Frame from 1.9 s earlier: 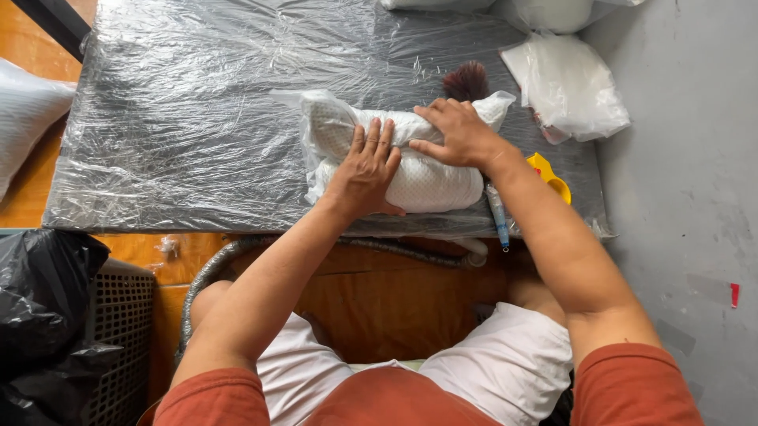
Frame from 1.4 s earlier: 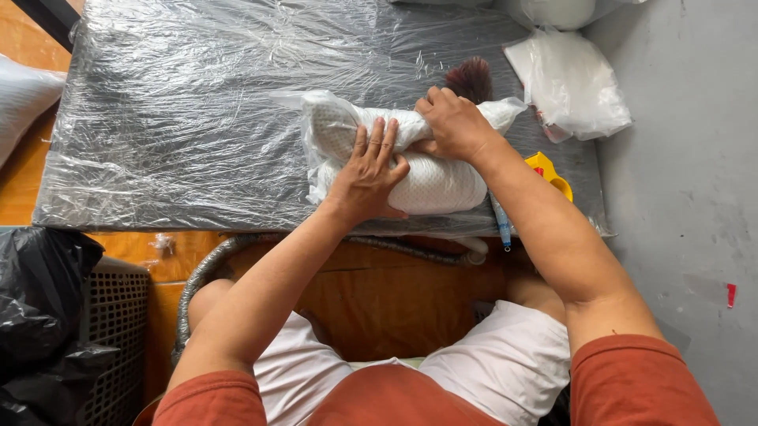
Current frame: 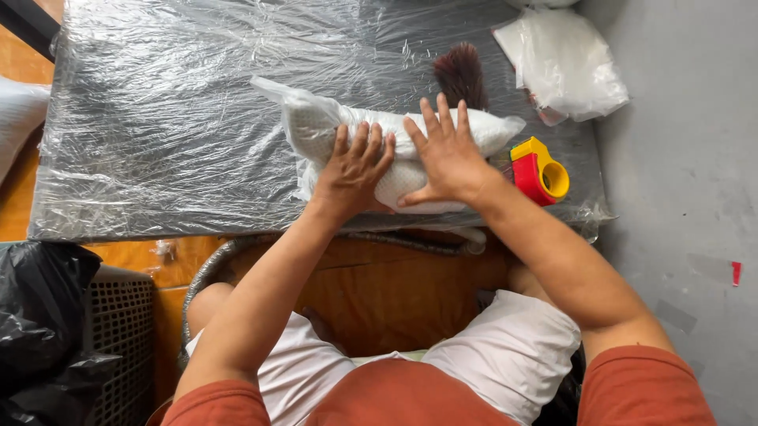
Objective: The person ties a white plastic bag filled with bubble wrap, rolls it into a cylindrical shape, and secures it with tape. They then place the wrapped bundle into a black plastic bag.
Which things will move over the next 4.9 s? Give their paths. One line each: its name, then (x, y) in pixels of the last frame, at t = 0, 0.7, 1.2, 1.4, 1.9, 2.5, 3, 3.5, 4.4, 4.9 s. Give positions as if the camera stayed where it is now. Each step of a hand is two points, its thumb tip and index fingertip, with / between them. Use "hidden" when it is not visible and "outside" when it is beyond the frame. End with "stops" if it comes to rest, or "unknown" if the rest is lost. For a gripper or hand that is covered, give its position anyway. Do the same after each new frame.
white plastic-wrapped bundle: (393, 154) (394, 159) (393, 160) (390, 163) (394, 172) (389, 170) (393, 170) (392, 172) (386, 177) (378, 182)
red and yellow tape dispenser: (539, 173) (539, 173) (539, 173) (539, 173) (539, 173) (539, 173) (539, 171) (593, 150) (423, 158) (429, 156)
left hand: (385, 216)/(393, 138) (386, 223)/(405, 123) (393, 212)/(393, 139) (398, 221)/(402, 146) (400, 226)/(417, 172) (395, 221)/(412, 174) (396, 220)/(414, 173) (392, 185)/(417, 177) (400, 194)/(411, 169) (382, 197)/(390, 167)
right hand: (402, 209)/(406, 122) (406, 217)/(408, 146) (404, 208)/(420, 138) (406, 208)/(420, 142) (404, 220)/(432, 152) (545, 178)/(557, 156) (524, 186)/(543, 187) (628, 146)/(604, 141) (421, 129)/(422, 141) (433, 121)/(434, 138)

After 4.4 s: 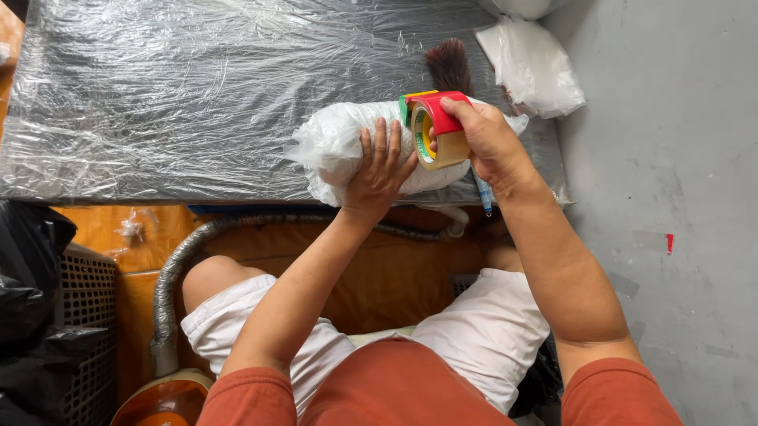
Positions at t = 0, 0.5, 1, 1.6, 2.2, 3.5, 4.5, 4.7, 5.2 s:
white plastic-wrapped bundle: (397, 148) (393, 150) (390, 137) (387, 128) (390, 127) (397, 144) (393, 139) stops
red and yellow tape dispenser: (437, 128) (443, 127) (431, 125) (442, 187) (432, 232) (418, 239) (512, 150) (506, 146) (508, 152)
left hand: (408, 166)/(422, 140) (395, 165)/(405, 136) (407, 160)/(394, 118) (388, 172)/(383, 108) (396, 177)/(383, 104) (413, 198)/(396, 128) (406, 192)/(392, 120) stops
right hand: (442, 98)/(439, 112) (453, 92)/(450, 110) (423, 112)/(420, 126) (437, 191)/(431, 199) (437, 244)/(428, 235) (415, 250)/(412, 249) (492, 166)/(508, 167) (501, 158)/(521, 149) (551, 217)/(548, 220)

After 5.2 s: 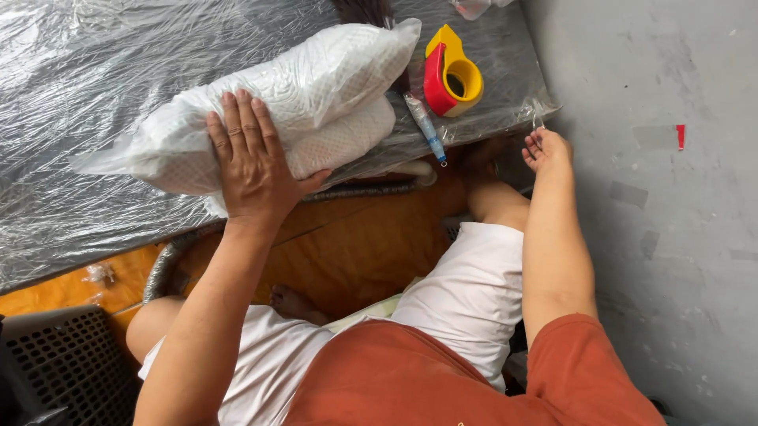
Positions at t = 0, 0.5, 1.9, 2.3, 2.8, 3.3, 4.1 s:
white plastic-wrapped bundle: (272, 118) (275, 120) (287, 117) (286, 122) (282, 117) (275, 103) (282, 104)
scrap of clear tape: (538, 121) (595, 114) hidden (707, 132) stops
left hand: (324, 177)/(256, 100) (335, 170)/(253, 101) (335, 171)/(265, 105) (331, 176)/(266, 113) (325, 175)/(260, 100) (320, 168)/(245, 81) (337, 125)/(269, 22)
right hand: (537, 127)/(535, 131) (606, 131)/(610, 126) unknown

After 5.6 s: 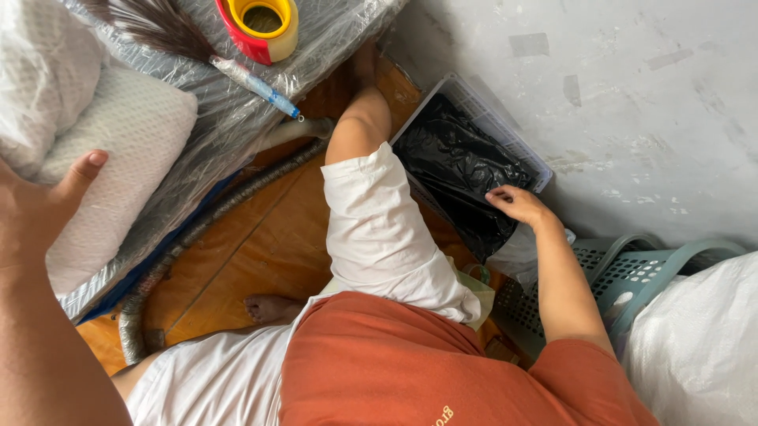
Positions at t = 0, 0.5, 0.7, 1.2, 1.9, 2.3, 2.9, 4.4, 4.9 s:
white plastic-wrapped bundle: hidden hidden hidden (63, 129) outside outside outside (21, 171) (46, 153)
black plastic bag: (462, 166) (466, 166) (464, 156) (477, 155) (189, 255) (137, 289) outside outside outside
right hand: (486, 198)/(490, 196) (469, 199)/(468, 186) (457, 177)/(458, 173) (530, 134)/(537, 120) (255, 327)/(241, 342) (108, 252)/(69, 276) (139, 315)/(152, 290) (120, 230)/outside (151, 206)/outside

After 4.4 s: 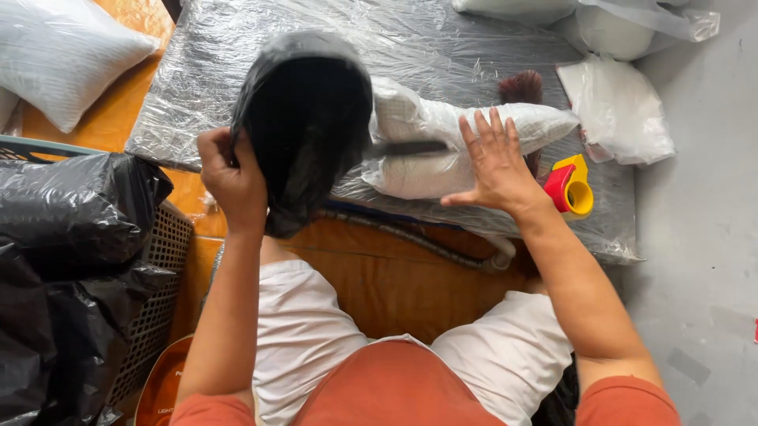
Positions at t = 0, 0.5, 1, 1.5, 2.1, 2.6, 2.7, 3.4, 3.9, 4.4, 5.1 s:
white plastic-wrapped bundle: (452, 144) (451, 145) (478, 210) (452, 276) (426, 243) (426, 228) (428, 225) (444, 217) (434, 194) (433, 203) (424, 213)
black plastic bag: (302, 124) (286, 96) (306, 97) (400, 122) (379, 125) (402, 93) (409, 92) (458, 82) (489, 51) (496, 76) (470, 101)
left hand: (234, 134)/(232, 137) (287, 96)/(284, 101) (314, 108)/(309, 107) (378, 141)/(378, 131) (374, 166)/(375, 156) (397, 179)/(401, 168) (398, 177)/(397, 162) (426, 166)/(367, 89) (449, 180)/(401, 88) (443, 191)/(400, 104) (436, 191)/(391, 115)
right hand: (445, 202)/(459, 116) (445, 204)/(451, 122) (491, 262)/(513, 178) (519, 329)/(481, 243) (457, 268)/(464, 212) (436, 256)/(469, 203) (434, 257)/(473, 200) (434, 230)/(511, 169) (452, 201)/(500, 142) (488, 158)/(534, 106) (468, 175)/(477, 142)

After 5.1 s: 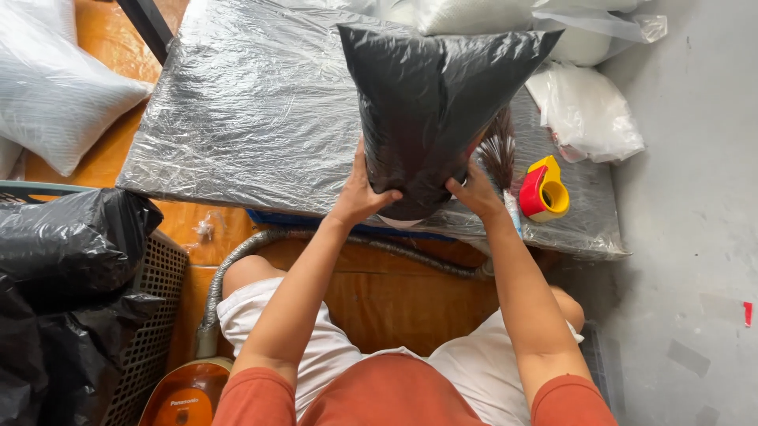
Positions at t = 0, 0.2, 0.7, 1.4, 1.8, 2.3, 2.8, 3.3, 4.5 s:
white plastic-wrapped bundle: (403, 221) (404, 214) (406, 196) (396, 200) (399, 203) (407, 207) (413, 213) (400, 213) (407, 214)
black plastic bag: (432, 112) (438, 123) (389, 116) (393, 121) (397, 125) (402, 126) (401, 131) (400, 132) (412, 130)
left hand: (406, 197)/(360, 131) (407, 206)/(363, 149) (370, 156)/(345, 166) (395, 207)/(345, 173) (401, 208)/(351, 172) (403, 206)/(386, 166) (400, 207)/(385, 180) (378, 162)/(339, 153) (384, 170)/(370, 182)
right hand: (440, 182)/(448, 151) (439, 185)/(445, 159) (444, 153)/(443, 162) (434, 194)/(452, 166) (437, 196)/(452, 170) (441, 202)/(433, 190) (450, 180)/(467, 165) (432, 180)/(433, 181) (447, 186)/(432, 191)

